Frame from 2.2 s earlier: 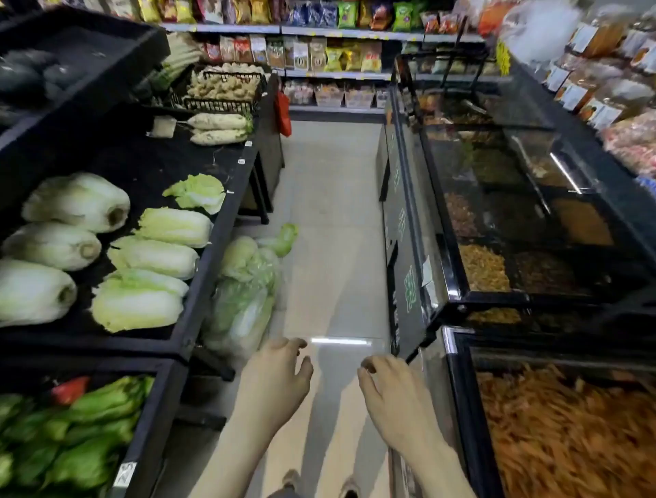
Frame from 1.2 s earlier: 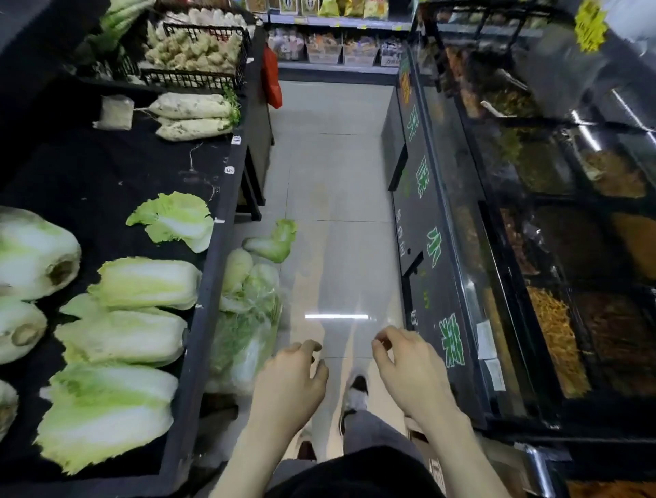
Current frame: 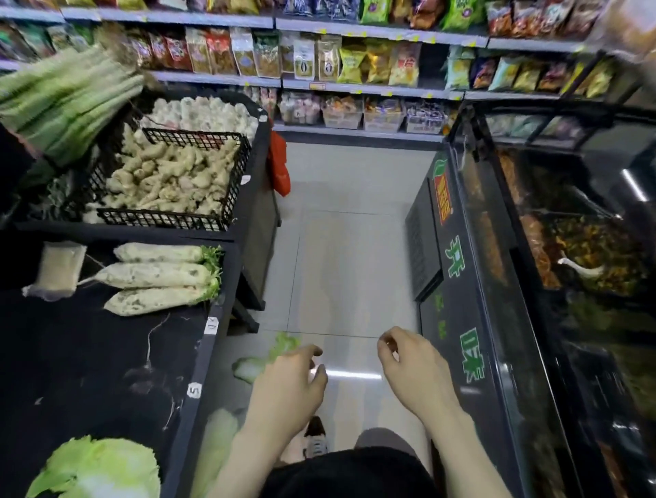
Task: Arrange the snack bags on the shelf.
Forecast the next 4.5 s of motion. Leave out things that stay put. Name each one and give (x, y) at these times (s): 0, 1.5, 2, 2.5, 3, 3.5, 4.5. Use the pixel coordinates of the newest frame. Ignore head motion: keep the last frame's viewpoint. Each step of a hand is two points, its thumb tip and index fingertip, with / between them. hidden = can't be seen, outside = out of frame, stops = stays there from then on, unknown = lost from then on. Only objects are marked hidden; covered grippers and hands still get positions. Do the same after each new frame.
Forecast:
left hand: (321, 360)/(322, 345) (334, 78)/(334, 81) (350, 41)/(349, 45) (355, 17)/(353, 22) outside/(334, 0) outside/(337, 3) (375, 4)/(374, 6)
right hand: (385, 342)/(381, 348) (363, 78)/(364, 87) (373, 46)/(373, 51) (371, 9)/(372, 15) outside outside (398, 6)/(398, 8)

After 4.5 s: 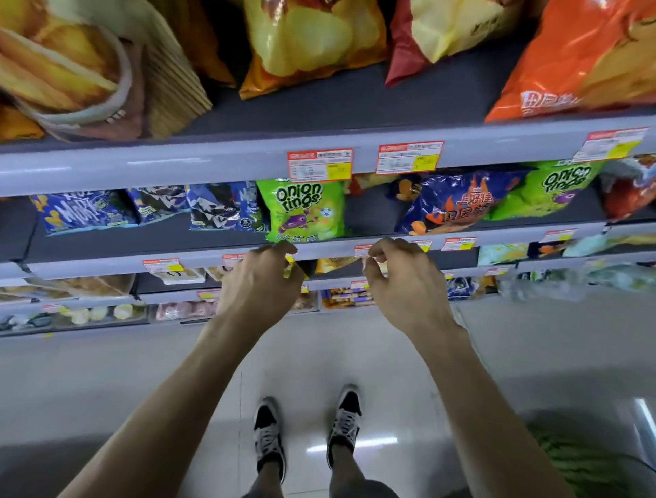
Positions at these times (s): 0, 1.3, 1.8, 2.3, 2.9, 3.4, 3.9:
blue and orange chip bag: (458, 201) (450, 197) (419, 196) (426, 192) (421, 201) stops
green onion rings bag: (548, 189) (548, 189) (549, 183) (520, 185) (513, 193) stops
left hand: (296, 263)/(297, 246) (454, 214)/(425, 196) (425, 213)/(408, 198) (447, 202)/(411, 201) (450, 264)/(417, 236) (542, 280)/(523, 259) (629, 269)/(604, 254)
right hand: (375, 261)/(375, 257) (462, 260)/(483, 215) (543, 207)/(594, 182) (520, 210)/(554, 182) (544, 244)/(557, 215) (585, 281)/(596, 247) outside

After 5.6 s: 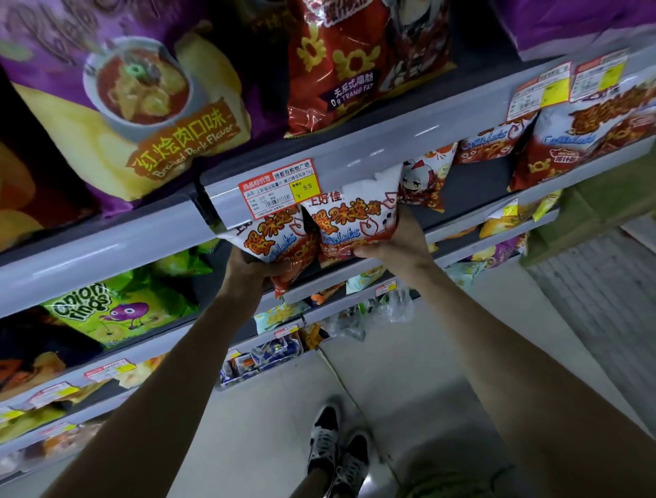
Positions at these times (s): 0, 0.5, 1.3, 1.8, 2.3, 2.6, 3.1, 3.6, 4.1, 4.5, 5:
red and white crab snack bag: (275, 242) (332, 221) (416, 189) (417, 188) (421, 185) (422, 184) (424, 195) stops
red and white crab snack bag: (356, 218) (458, 189) (496, 158) (487, 159) (496, 157) (501, 156) stops
right hand: (350, 257)/(375, 216) (442, 235)/(474, 196) (501, 181)/(517, 162) (503, 181)/(515, 171) (517, 179)/(525, 176) (515, 185)/(525, 165) (492, 219)/(493, 224) (520, 260)/(528, 236) (640, 259)/(636, 239) outside (642, 221)/(633, 209)

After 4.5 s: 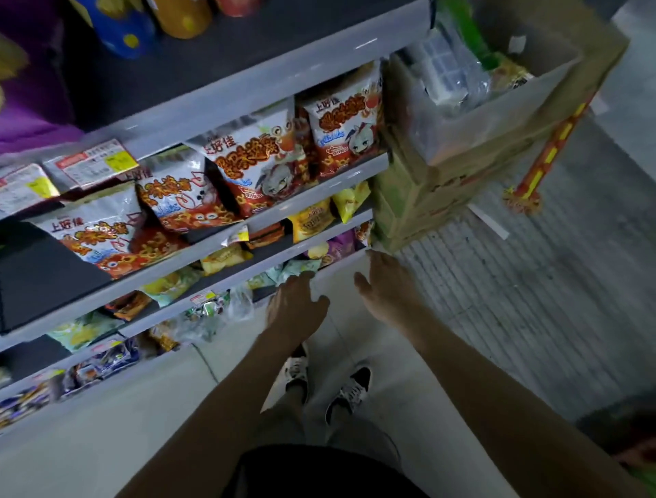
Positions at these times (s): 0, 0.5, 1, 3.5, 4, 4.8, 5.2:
golden yellow chip bag: (311, 219) (311, 219) (311, 219) (300, 270) (364, 210) (355, 189) (352, 192)
lime green chip bag: (351, 200) (351, 200) (351, 200) (314, 212) stops
left hand: (325, 295)/(312, 270) (336, 260)/(322, 243) (336, 243)/(304, 241) (321, 277)/(301, 266) (372, 223)/(343, 211) (367, 202)/(342, 189) (357, 201)/(335, 191)
right hand: (358, 270)/(370, 249) (360, 238)/(365, 224) (360, 229)/(366, 213) (315, 234)/(335, 209) (371, 224)/(379, 210) (360, 198)/(372, 183) (352, 206)/(364, 192)

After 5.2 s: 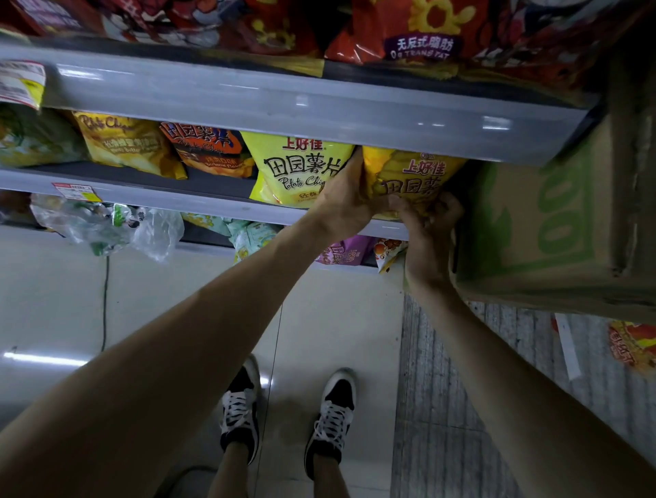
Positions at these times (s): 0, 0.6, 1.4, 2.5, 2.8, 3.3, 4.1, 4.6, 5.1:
yellow honey butter chip bag: (128, 144) (128, 144) (128, 144) (82, 138) (96, 133) (96, 141) (62, 162) (16, 207) (48, 200)
blue and orange chip bag: (208, 150) (208, 150) (208, 150) (201, 148) (204, 142) (196, 147) (189, 149) (122, 139) (101, 135)
left hand: (406, 201)/(380, 156) (373, 233)/(367, 198) (126, 182)/(62, 149) (113, 167)/(55, 151) (115, 151)/(59, 125) (92, 143)/(73, 102) (57, 205)/(36, 147) (37, 245)/(7, 203) (61, 233)/(31, 197)
right hand: (390, 203)/(432, 192) (391, 236)/(409, 213) (170, 199)/(241, 171) (172, 167)/(230, 150) (186, 163)/(236, 151) (173, 151)/(229, 146) (198, 168)/(223, 164) (126, 169)/(158, 155) (106, 192)/(140, 183)

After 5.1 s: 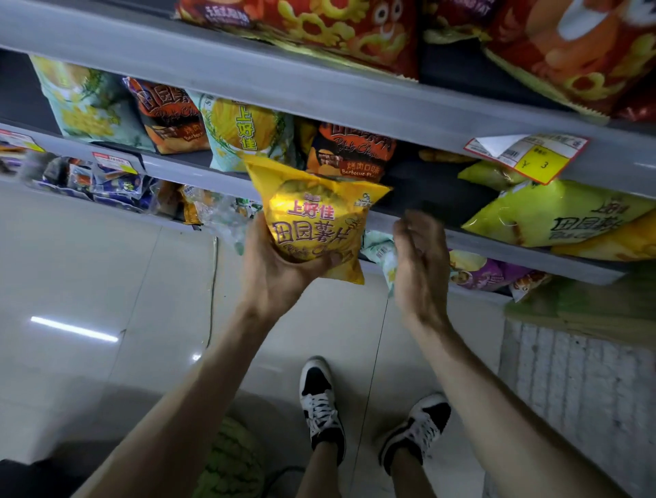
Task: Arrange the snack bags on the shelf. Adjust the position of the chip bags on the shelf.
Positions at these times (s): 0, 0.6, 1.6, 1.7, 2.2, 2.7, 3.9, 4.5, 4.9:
yellow honey butter chip bag: (313, 218) (463, 179) (440, 185) stops
blue and orange chip bag: (169, 116) (169, 116) (169, 116) (169, 116) (169, 116) (169, 116) (60, 129) (106, 150) (225, 137)
mint corn pops bag: (244, 131) (244, 131) (244, 131) (244, 131) (244, 131) (244, 131) (190, 115) (156, 106) (136, 107)
left hand: (336, 255)/(292, 213) (483, 201)/(434, 157) (404, 222)/(393, 170) (393, 225)/(390, 179) (276, 225)/(274, 184) (173, 173)/(138, 136) (116, 167)/(89, 152) (125, 200)/(110, 170) (225, 156)/(210, 115)
right hand: (399, 222)/(405, 211) (455, 230)/(473, 206) (435, 226)/(449, 215) (431, 231)/(454, 216) (301, 233)/(324, 204) (228, 184)/(285, 141) (180, 143)/(248, 131) (204, 136)/(235, 132) (260, 172)/(272, 156)

